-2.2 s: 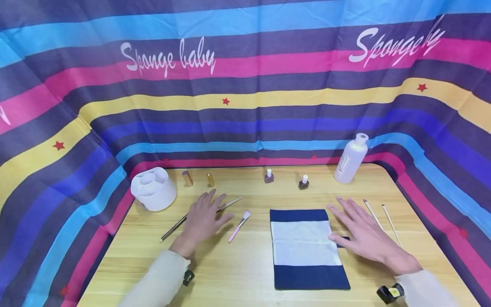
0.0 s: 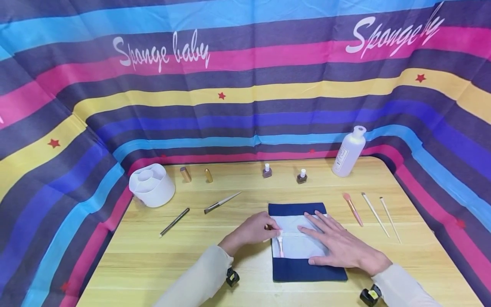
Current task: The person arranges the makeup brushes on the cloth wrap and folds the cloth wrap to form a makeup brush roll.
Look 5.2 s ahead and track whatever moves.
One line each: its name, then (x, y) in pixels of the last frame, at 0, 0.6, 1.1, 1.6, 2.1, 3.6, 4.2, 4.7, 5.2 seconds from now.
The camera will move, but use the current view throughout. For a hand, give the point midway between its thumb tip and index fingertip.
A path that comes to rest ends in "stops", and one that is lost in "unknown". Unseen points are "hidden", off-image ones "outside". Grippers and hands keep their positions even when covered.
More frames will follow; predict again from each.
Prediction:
white brush with dark bristles and metal ferrule: (222, 202) (222, 202) (222, 202) (221, 201) (234, 198) (294, 236) (295, 248) (294, 238) (294, 239)
left hand: (280, 237) (277, 231) (202, 203) (207, 212) (220, 188) (293, 214) (300, 228) (295, 214) (297, 222)

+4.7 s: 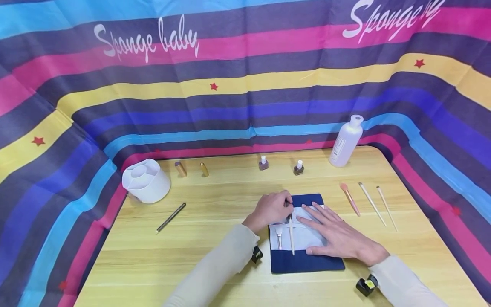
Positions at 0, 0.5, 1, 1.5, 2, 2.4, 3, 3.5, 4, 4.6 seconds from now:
slim black makeup brush: (172, 217) (172, 217) (172, 217) (172, 217) (175, 213) (186, 206) (266, 195) (292, 209) (302, 216) (308, 246)
left hand: (293, 208) (294, 216) (290, 218) (221, 198) (172, 215) (182, 208) (261, 196) (294, 203) (304, 204) (307, 226)
right hand: (302, 238) (302, 237) (302, 237) (304, 235) (317, 230) stops

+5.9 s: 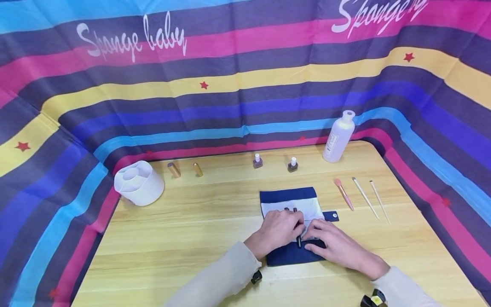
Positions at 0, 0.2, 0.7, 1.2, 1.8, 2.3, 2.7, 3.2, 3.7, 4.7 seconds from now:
rose-pink makeup brush: (344, 194) (344, 194) (344, 194) (344, 194) (344, 194) (344, 194) (344, 194) (344, 194) (341, 191) (304, 213)
left hand: (301, 228) (301, 229) (300, 226) (303, 223) (297, 219) (296, 221) (297, 229) unknown
right hand: (304, 248) (303, 248) (304, 248) (304, 243) (308, 234) (307, 234) (306, 235) (335, 190) (341, 190) (302, 204)

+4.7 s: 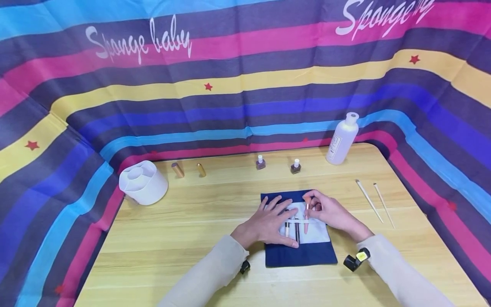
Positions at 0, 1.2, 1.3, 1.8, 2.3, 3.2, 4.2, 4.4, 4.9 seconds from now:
rose-pink makeup brush: (307, 215) (309, 231) stops
white brush with angled gray tip: (369, 201) (369, 201) (369, 201) (369, 201) (369, 200) (328, 188) (310, 205) (312, 221) (312, 225)
right hand: (305, 206) (304, 223) (304, 224) (316, 205) (366, 186) (328, 179) (309, 193) (307, 206) (310, 212)

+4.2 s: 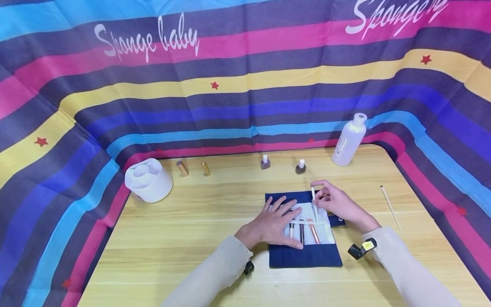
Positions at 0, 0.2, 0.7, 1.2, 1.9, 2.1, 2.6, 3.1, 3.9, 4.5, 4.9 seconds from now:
white brush with angled gray tip: (315, 206) (317, 223) stops
thin white brush with small dark tip: (390, 207) (390, 207) (390, 207) (389, 204) (388, 201) (385, 201) (359, 194) (327, 193) (324, 223) stops
right hand: (314, 194) (312, 207) (315, 213) (358, 188) (391, 199) (388, 201) (357, 184) (329, 180) (323, 212) (317, 229) (321, 227)

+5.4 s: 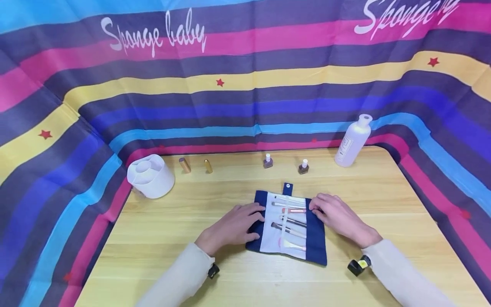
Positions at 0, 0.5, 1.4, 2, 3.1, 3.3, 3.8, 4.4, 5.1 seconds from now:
navy and white cloth brush wrap: (286, 226) (281, 228) (280, 218) stops
left hand: (261, 231) (257, 245) (256, 227) (261, 230) (257, 219) (256, 218) (258, 214) (277, 203) (275, 216)
right hand: (313, 213) (302, 242) (306, 224) (303, 224) (299, 213) (299, 212) (294, 213) stops

